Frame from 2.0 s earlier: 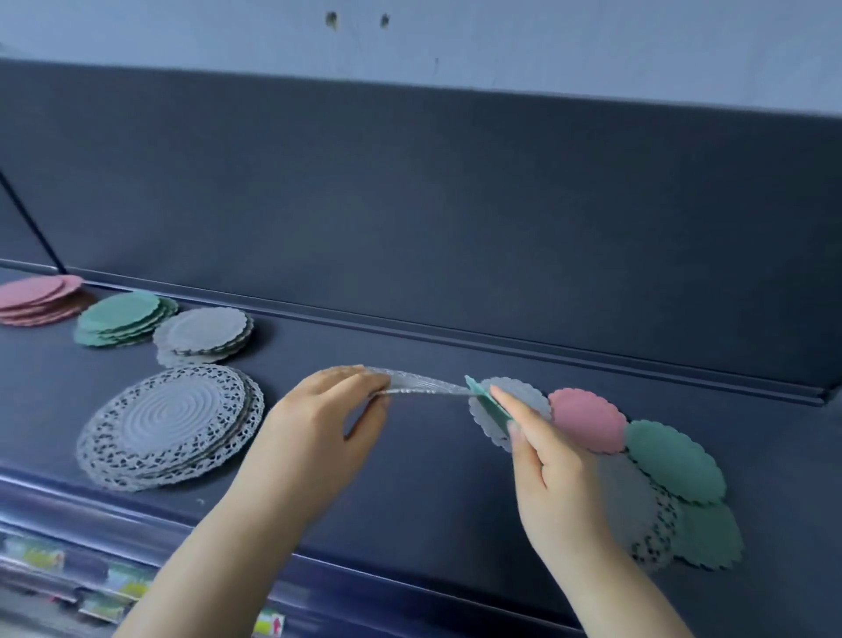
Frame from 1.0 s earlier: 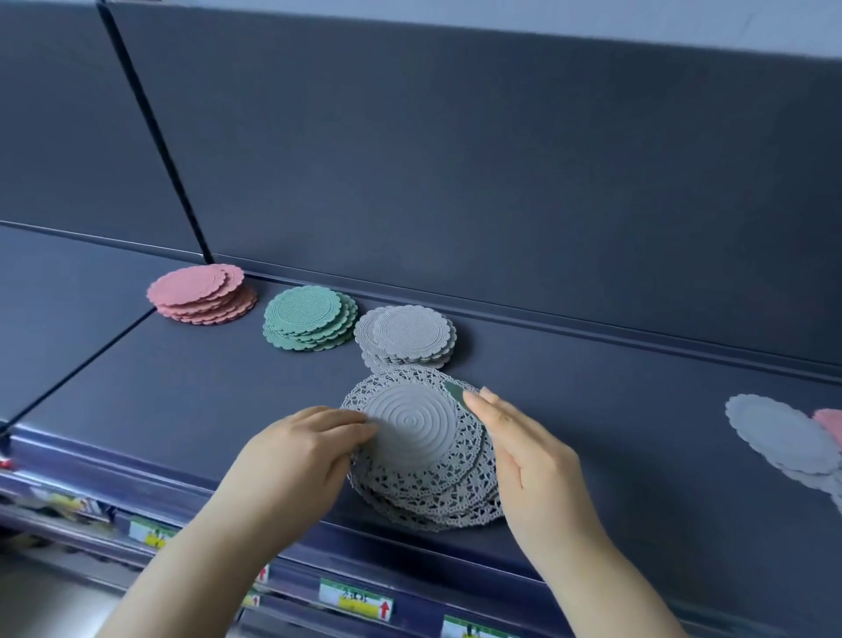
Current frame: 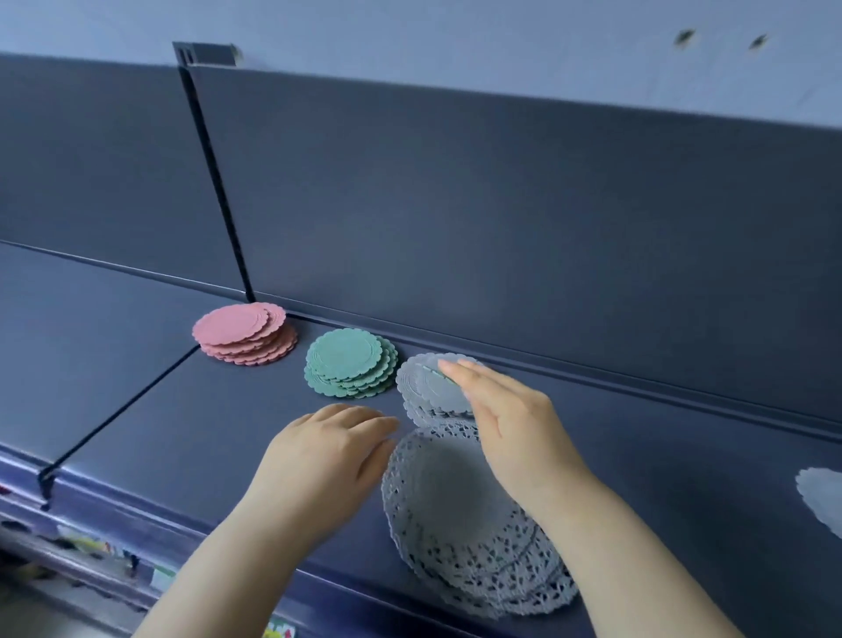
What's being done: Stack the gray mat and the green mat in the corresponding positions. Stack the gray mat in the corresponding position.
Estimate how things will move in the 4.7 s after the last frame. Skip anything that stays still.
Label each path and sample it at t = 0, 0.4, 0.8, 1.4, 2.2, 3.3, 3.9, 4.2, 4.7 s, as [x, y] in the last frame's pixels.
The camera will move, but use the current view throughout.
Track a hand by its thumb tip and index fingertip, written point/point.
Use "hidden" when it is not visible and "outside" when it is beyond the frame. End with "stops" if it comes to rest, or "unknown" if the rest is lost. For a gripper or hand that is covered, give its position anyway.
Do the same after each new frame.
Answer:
small green mat: [445, 374] [340, 351] stops
small gray mat: [825, 496] [825, 496] [825, 496] [825, 496] [825, 496] [825, 496] [828, 507] outside outside
left hand: [388, 442]/[395, 439] [224, 366]/[245, 374] [214, 362]/[237, 373] [301, 424]/[323, 424] outside outside outside outside outside
right hand: [475, 392]/[436, 356] [346, 334]/[333, 319] [309, 359]/[315, 346] [349, 406]/[367, 373] outside outside outside outside outside

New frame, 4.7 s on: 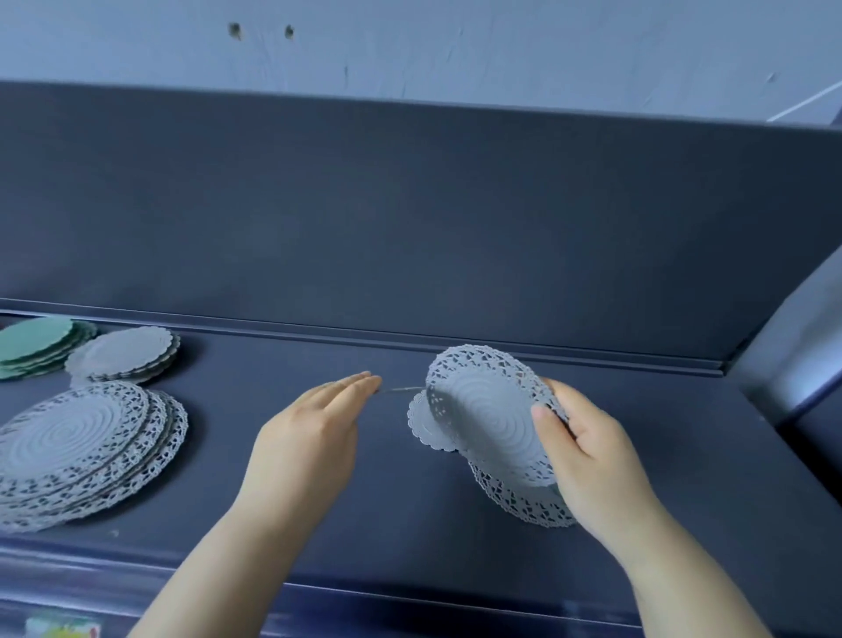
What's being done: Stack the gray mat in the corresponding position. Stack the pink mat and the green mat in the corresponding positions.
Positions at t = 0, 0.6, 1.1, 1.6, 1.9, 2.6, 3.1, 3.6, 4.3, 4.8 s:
small gray mat: [399, 389] [82, 370] outside [28, 302] [111, 344] stops
large gray lace mat: [497, 414] [222, 358] [97, 420] [98, 429] stops
small pink mat: [505, 402] [505, 402] [505, 402] [505, 402] [505, 402] [505, 402] [505, 402] [505, 402] [506, 393] [452, 388]
small green mat: [582, 429] [582, 429] [582, 429] [582, 429] [582, 429] [582, 429] [582, 429] [582, 429] [578, 418] [522, 404]
left hand: [336, 421]/[371, 387] outside/[29, 369] outside outside/[1, 306] [58, 371]/[113, 345] [10, 408]/[58, 397] [272, 466]/[297, 453] [457, 469]/[465, 469] [500, 418]/[498, 409] [415, 412]/[425, 400]
right hand: [533, 406]/[502, 389] [218, 352]/[182, 323] [4, 465]/[15, 441] [36, 390]/[40, 380] [66, 397]/[64, 381] [78, 406]/[96, 374] [364, 453]/[371, 414] [598, 455]/[598, 420] [626, 531]/[610, 488] [555, 431]/[532, 422]

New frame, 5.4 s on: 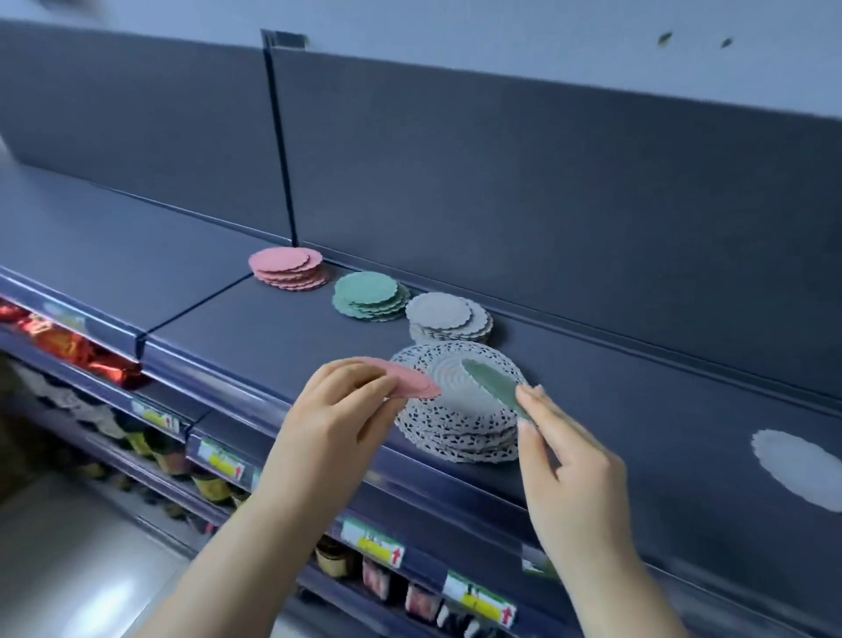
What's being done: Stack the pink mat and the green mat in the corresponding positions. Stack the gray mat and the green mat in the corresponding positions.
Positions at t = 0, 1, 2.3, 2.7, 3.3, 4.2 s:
small pink mat: [397, 379] [329, 259] [281, 259] stops
small green mat: [497, 387] [388, 262] [369, 287] stops
left hand: [396, 389]/[391, 380] [323, 258]/[326, 259] [250, 257]/[267, 268] [312, 336]/[337, 334] [514, 500]/[525, 490] [818, 520]/[802, 516]
right hand: [522, 425]/[517, 389] [403, 265]/[392, 248] [298, 280]/[308, 272] [363, 348]/[374, 325] [616, 569]/[619, 523] outside

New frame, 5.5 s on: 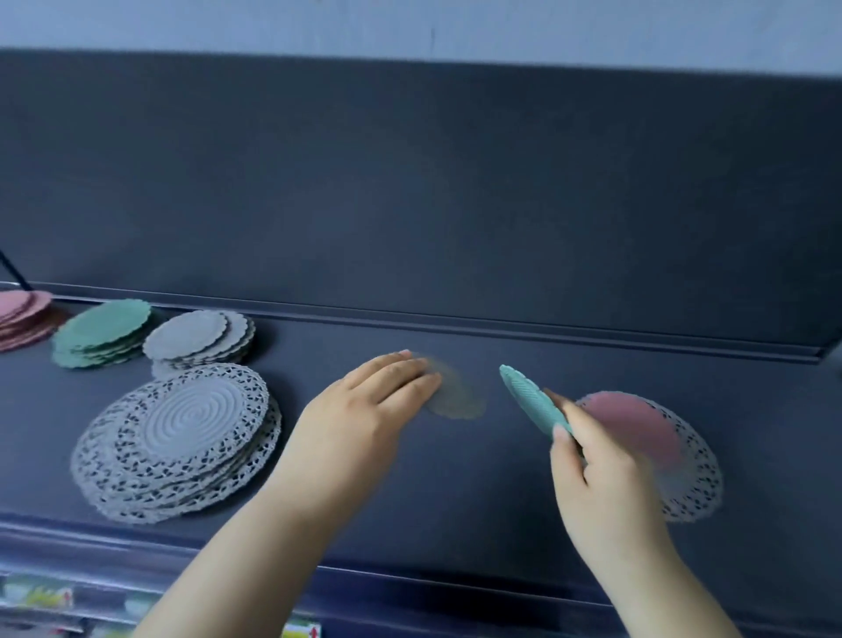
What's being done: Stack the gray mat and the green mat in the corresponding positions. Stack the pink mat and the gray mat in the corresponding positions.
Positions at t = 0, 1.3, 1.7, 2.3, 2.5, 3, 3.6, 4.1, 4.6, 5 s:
small gray mat: [445, 389] [219, 332] stops
small green mat: [534, 401] [269, 330] [115, 265] [99, 322] stops
left hand: [380, 410]/[431, 378] [177, 343]/[212, 319] [3, 314]/[38, 321] outside/[11, 339] outside/[21, 342] [16, 407]/[64, 398] [188, 583]/[232, 540] [310, 478]/[335, 458] [552, 489]/[560, 477] [635, 454]/[617, 425]
right hand: [561, 427]/[537, 394] [264, 340]/[248, 313] [114, 270]/[81, 239] [26, 348]/[61, 304] [20, 335]/[63, 296] [46, 397]/[98, 342] [261, 603]/[304, 510] [394, 491]/[415, 431] [652, 490]/[652, 443] [691, 549]/[682, 521]

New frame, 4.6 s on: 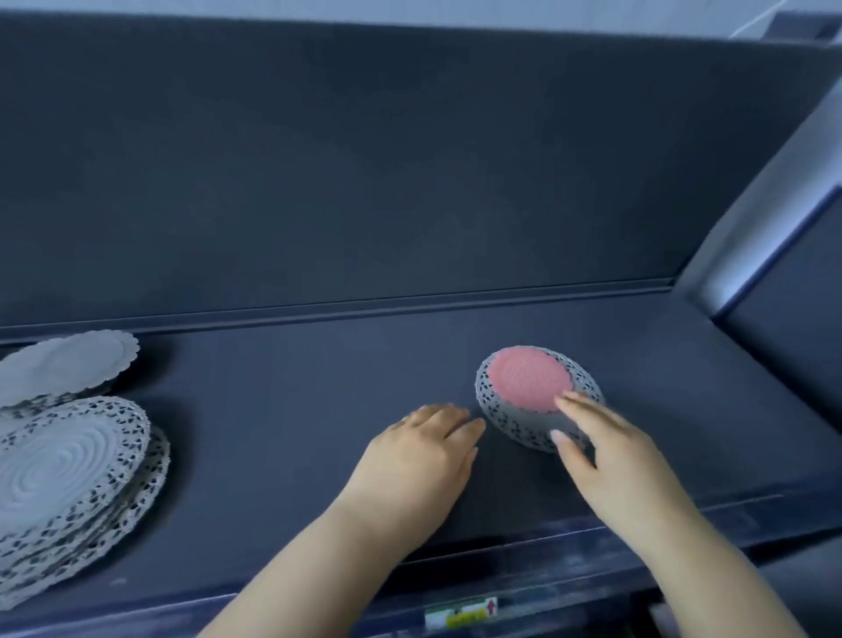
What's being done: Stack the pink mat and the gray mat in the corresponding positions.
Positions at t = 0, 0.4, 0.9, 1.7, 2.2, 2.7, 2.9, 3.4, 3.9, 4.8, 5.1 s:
small pink mat: [529, 378] [532, 378] [535, 370] [359, 394] outside outside outside outside outside outside outside
large gray lace mat: [538, 403] [538, 403] [543, 403] [455, 343] [185, 383] [88, 468] [81, 468] [88, 464] stops
left hand: [466, 451]/[474, 438] [539, 400]/[522, 377] [514, 406]/[520, 398] [334, 397]/[345, 394] outside outside outside outside outside outside outside
right hand: [552, 430]/[549, 388] [591, 471]/[581, 450] [564, 446]/[568, 426] [491, 371]/[465, 342] [169, 405]/[145, 357] outside outside outside outside outside outside

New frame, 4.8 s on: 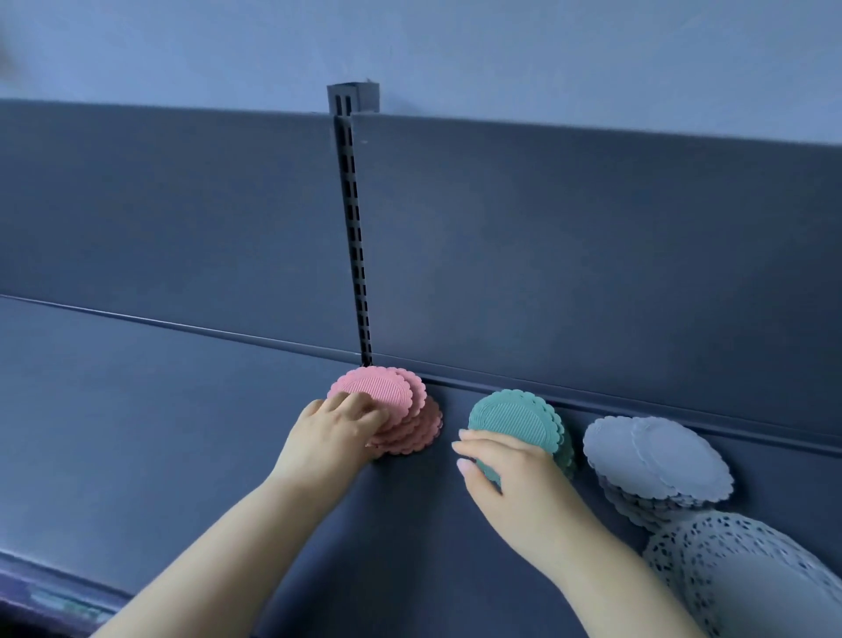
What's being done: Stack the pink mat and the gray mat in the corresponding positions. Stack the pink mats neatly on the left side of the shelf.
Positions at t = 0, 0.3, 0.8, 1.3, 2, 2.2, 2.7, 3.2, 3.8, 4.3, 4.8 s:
stack of pink mats: [392, 413] [392, 413] [384, 410] [361, 407] [232, 451] [155, 461] outside outside outside outside outside
left hand: [371, 473]/[380, 438] [372, 411]/[380, 410] [363, 406]/[363, 362] [353, 418]/[364, 366] [228, 466]/[205, 444] [159, 477]/[119, 464] outside outside outside outside outside
right hand: [459, 456]/[444, 434] [420, 419]/[417, 398] [375, 403]/[429, 391] [355, 417]/[376, 386] [246, 479]/[251, 443] [178, 486]/[182, 448] outside outside outside outside outside

